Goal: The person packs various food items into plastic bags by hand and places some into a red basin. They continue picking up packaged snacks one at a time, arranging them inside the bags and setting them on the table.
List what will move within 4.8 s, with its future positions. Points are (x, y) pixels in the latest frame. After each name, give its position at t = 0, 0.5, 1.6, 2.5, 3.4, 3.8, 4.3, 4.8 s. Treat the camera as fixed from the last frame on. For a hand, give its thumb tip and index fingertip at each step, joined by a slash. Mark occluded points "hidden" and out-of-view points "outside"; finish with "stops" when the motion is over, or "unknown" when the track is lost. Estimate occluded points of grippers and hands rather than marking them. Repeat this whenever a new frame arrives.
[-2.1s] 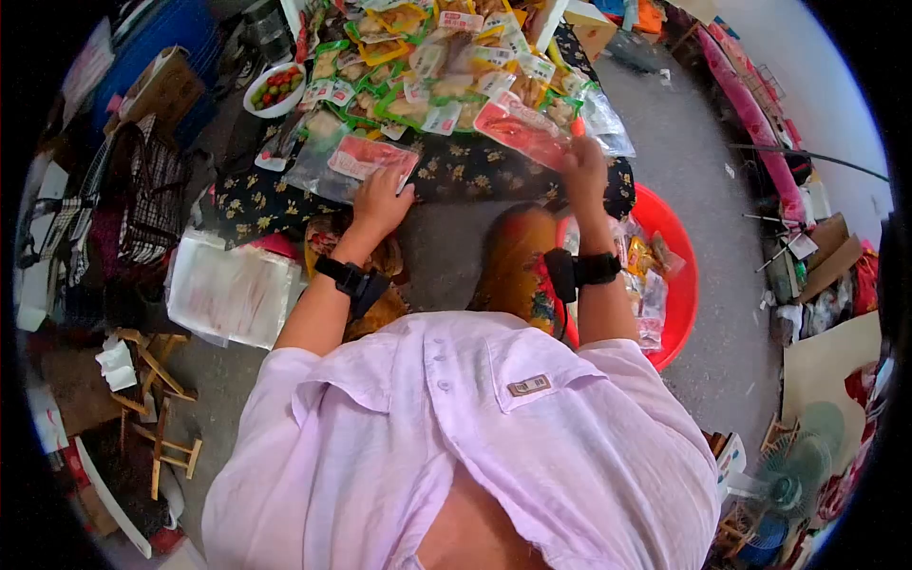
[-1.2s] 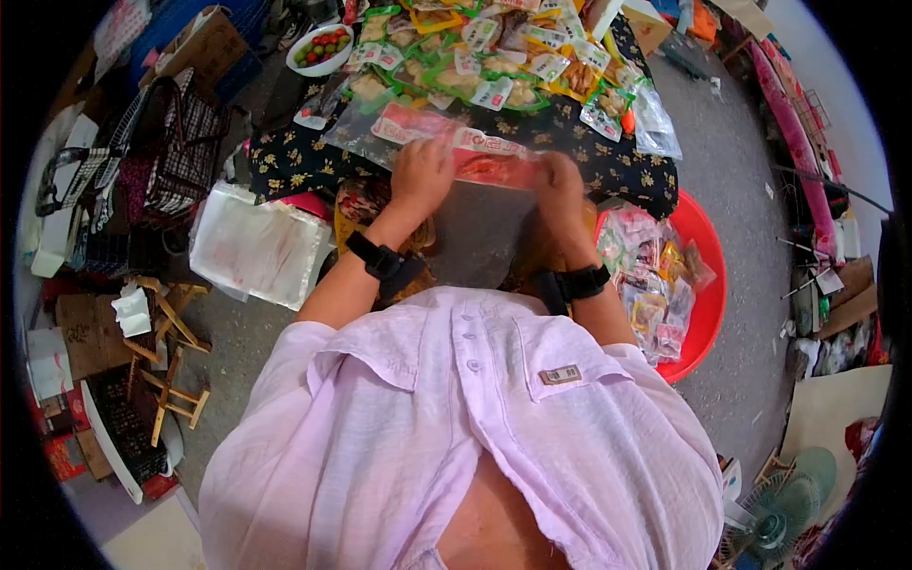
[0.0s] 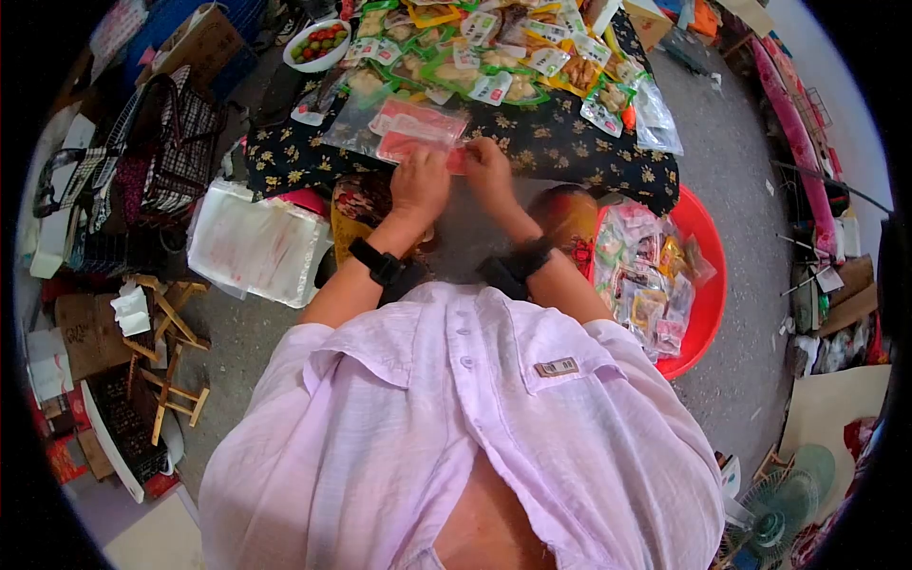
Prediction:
red snack packet: (419, 150) (394, 136) (411, 128) (487, 177) (491, 240) (575, 251) hidden hidden
red snack packet: (419, 123) (417, 123) (421, 118) (470, 154) hidden hidden hidden hidden
clear zip bag: (392, 130) (394, 130) (407, 119) (473, 147) (492, 226) (570, 234) (654, 304) (727, 318)
left hand: (443, 165)/(439, 159) (433, 174)/(429, 168) (406, 143)/(406, 133) (419, 119)/(439, 121) (460, 177)/(478, 182) (509, 201)/(519, 201) (491, 205)/(495, 208) (479, 205)/(476, 208)
right hand: (469, 155)/(468, 149) (457, 148)/(457, 139) (464, 97)/(466, 91) (521, 96)/(517, 92) (516, 230)/(522, 207) (612, 244)/(613, 234) (682, 297)/(679, 294) (740, 342)/(741, 338)

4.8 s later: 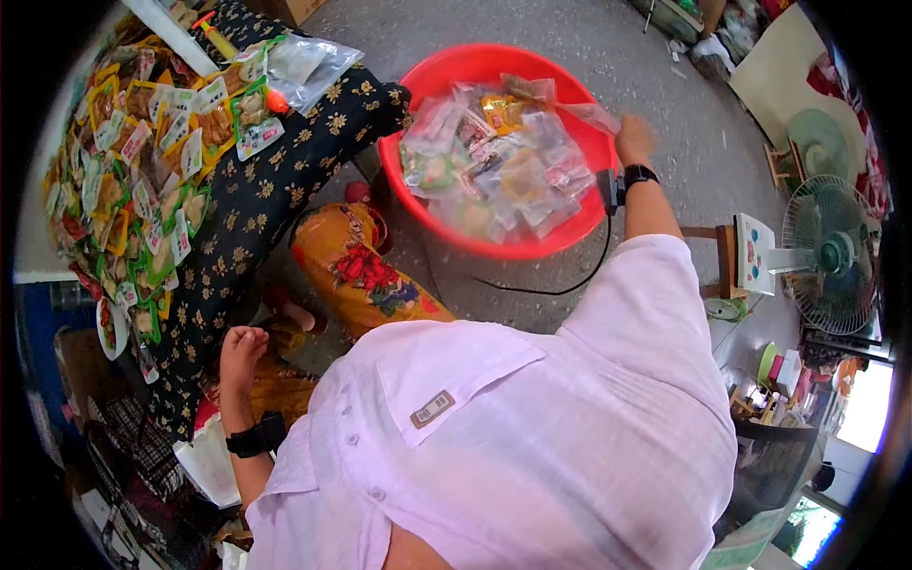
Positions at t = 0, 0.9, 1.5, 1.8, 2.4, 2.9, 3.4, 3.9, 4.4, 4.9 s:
clear zip bag: hidden hidden hidden hidden hidden (229, 456) (232, 459) (212, 488) (213, 512) (169, 396)
left hand: (250, 331)/(254, 331) (210, 396)/(213, 393) (225, 470)/(218, 473) (232, 472)/(231, 472) (241, 495)/(236, 497) (248, 498)/(249, 500) (241, 498)/(242, 498) (211, 517)/(211, 516) (205, 533)/(203, 531) (145, 466)/(139, 450)
right hand: (626, 124)/(625, 119) (389, 178)/(385, 173) (290, 270)/(280, 268) (283, 276)/(274, 273) (286, 271)/(276, 268) (285, 270)/(276, 265) (285, 269)/(277, 264) (284, 272)/(274, 267) (283, 275)/(274, 270) (209, 390)/(200, 375)

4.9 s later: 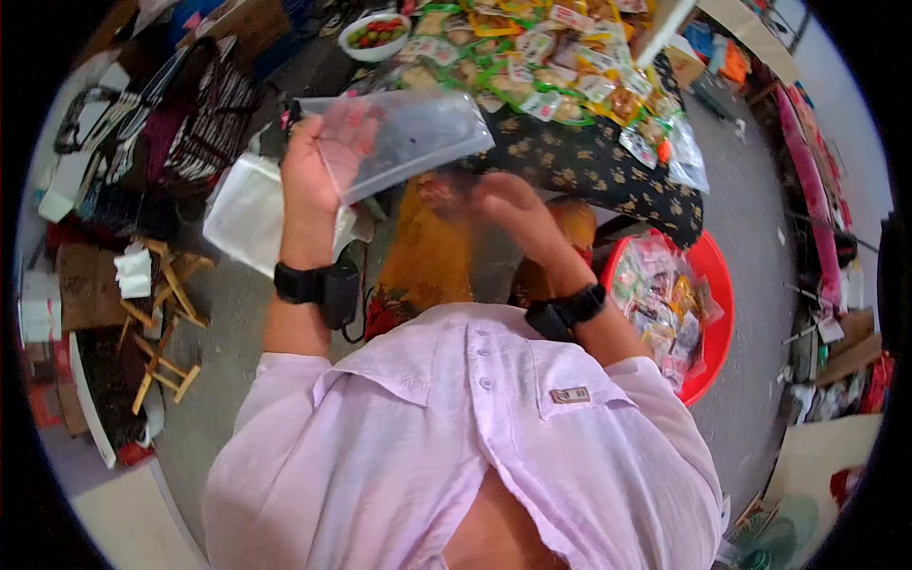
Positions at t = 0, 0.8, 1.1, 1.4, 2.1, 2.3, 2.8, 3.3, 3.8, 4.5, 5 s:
clear zip bag: (399, 138) (465, 151) (469, 153) (467, 153) (468, 155) (468, 155) (455, 150) (448, 158) (442, 158) (448, 155) (428, 118)
left hand: (315, 119)/(336, 106) (491, 205)/(484, 181) (505, 211)/(497, 180) (506, 214)/(504, 185) (512, 215)/(511, 182) (512, 217)/(509, 185) (488, 179)/(494, 181) (467, 164)/(481, 169) (463, 162)/(485, 170) (476, 180)/(480, 180) (421, 140)/(417, 133)
right hand: (488, 199)/(484, 179) (519, 181)/(511, 182) (523, 181)/(511, 179) (524, 180)/(511, 177) (526, 179)/(514, 178) (527, 180)/(512, 179) (528, 175)/(515, 175) (513, 177)/(510, 169) (498, 176)/(491, 170) (486, 172)/(486, 173) (466, 141)/(462, 147)

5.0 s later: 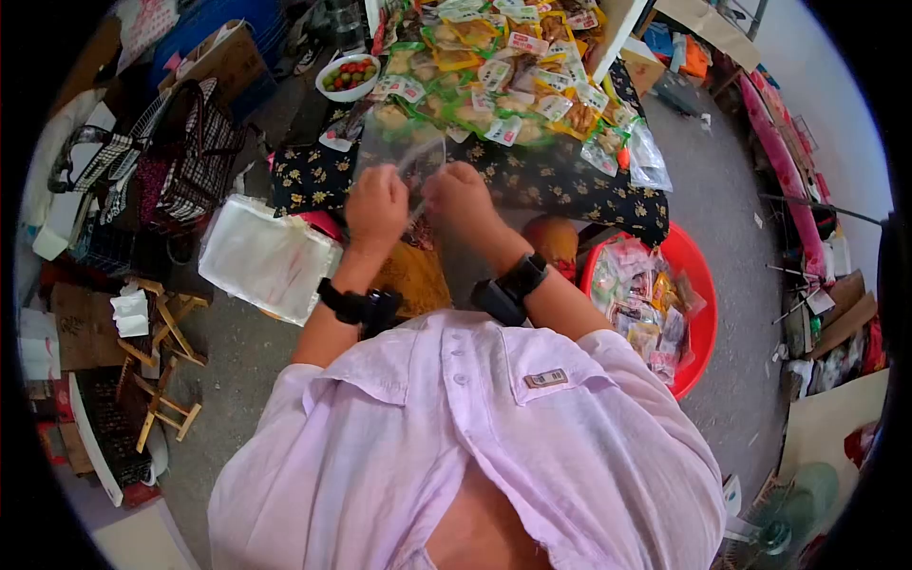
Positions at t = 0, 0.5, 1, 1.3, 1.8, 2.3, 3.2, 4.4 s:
green snack packet: (477, 121) (477, 121) (477, 128) (493, 156) (494, 174) (490, 171) (508, 180) (491, 183)
left hand: (397, 177)/(393, 171) (425, 169)/(420, 168) (430, 173)/(425, 178) (435, 172)/(430, 174) (447, 170)/(440, 174) (448, 170)/(442, 173) stops
right hand: (437, 173)/(434, 179) (499, 149)/(500, 147) (500, 136)/(499, 138) (520, 169)/(518, 166) (523, 193)/(523, 179) (516, 195)/(517, 173) (542, 177)/(535, 174) (517, 182)/(519, 177)

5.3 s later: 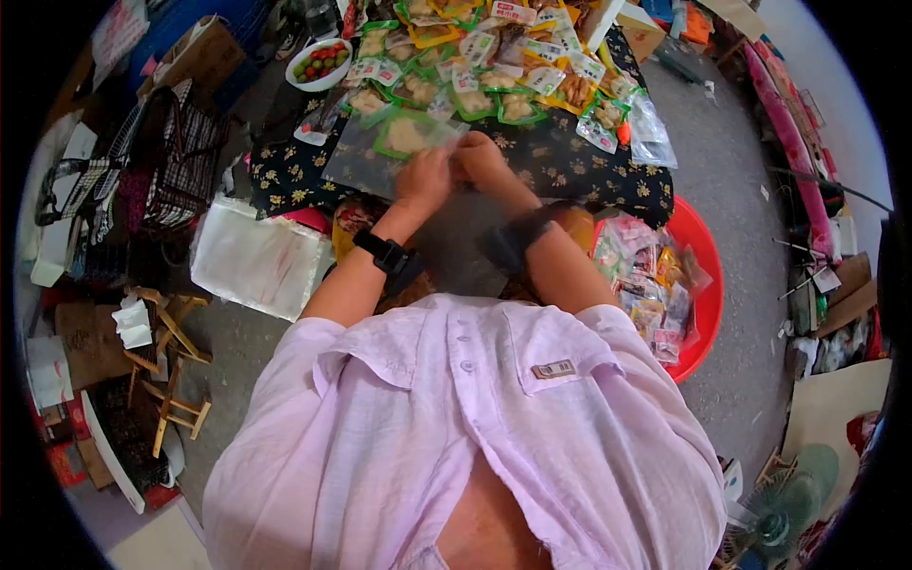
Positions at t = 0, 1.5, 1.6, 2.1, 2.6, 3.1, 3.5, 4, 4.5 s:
green snack packet: (416, 137) (397, 136) (397, 136) (397, 136) (401, 138) (401, 138) (401, 136) (400, 134) (407, 135)
green snack packet: (469, 91) (458, 129) (466, 144) (486, 178) (497, 171) (500, 165) (487, 166) (451, 170) (387, 167)
left hand: (447, 160)/(444, 155) (465, 171)/(460, 139) (461, 166)/(459, 139) (445, 166)/(452, 163) (441, 183)/(427, 174) (441, 175)/(430, 173) (434, 163)/(429, 169) (440, 160)/(431, 161) (441, 165)/(434, 169)
right hand: (451, 146)/(453, 148) (493, 143)/(487, 145) (488, 148)/(482, 151) (517, 188)/(512, 174) (526, 180)/(528, 171) (526, 171)/(527, 165) (516, 173)/(516, 167) (470, 167)/(464, 160) (441, 168)/(440, 168)

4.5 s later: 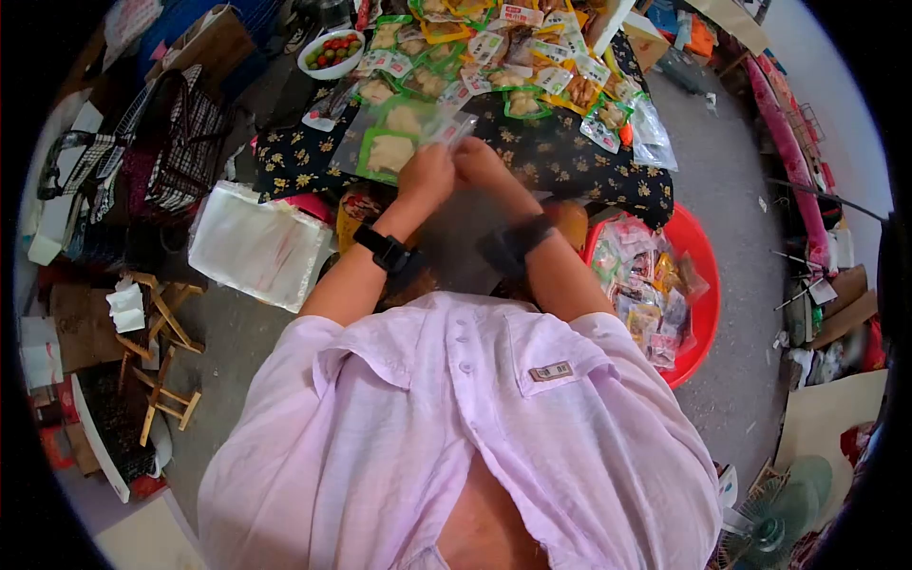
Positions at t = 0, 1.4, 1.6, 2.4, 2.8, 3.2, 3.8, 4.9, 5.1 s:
clear zip bag: (402, 137) (425, 128) (431, 126) (448, 128) (442, 128) (443, 128) (451, 131) (457, 128) (459, 128)
green snack packet: (418, 121) (446, 111) (448, 108) (461, 109) (460, 107) (462, 108) stops
green snack packet: (395, 154) (418, 142) (415, 144) (424, 148) (422, 147) (423, 147) (436, 147) stops
green snack packet: (524, 101) (493, 71) (511, 81) (518, 59) (518, 59) hidden hidden hidden hidden
left hand: (449, 153)/(442, 157) (474, 163)/(465, 137) (481, 152)/(467, 132) (472, 159)/(462, 133) stops
right hand: (448, 157)/(447, 157) (504, 113)/(508, 95) (499, 116)/(519, 99) (540, 93)/(547, 84) (515, 96)/(521, 86) (557, 108)/(560, 100) (524, 109)/(527, 105) (539, 82)/(548, 78) (544, 87)/(549, 85)

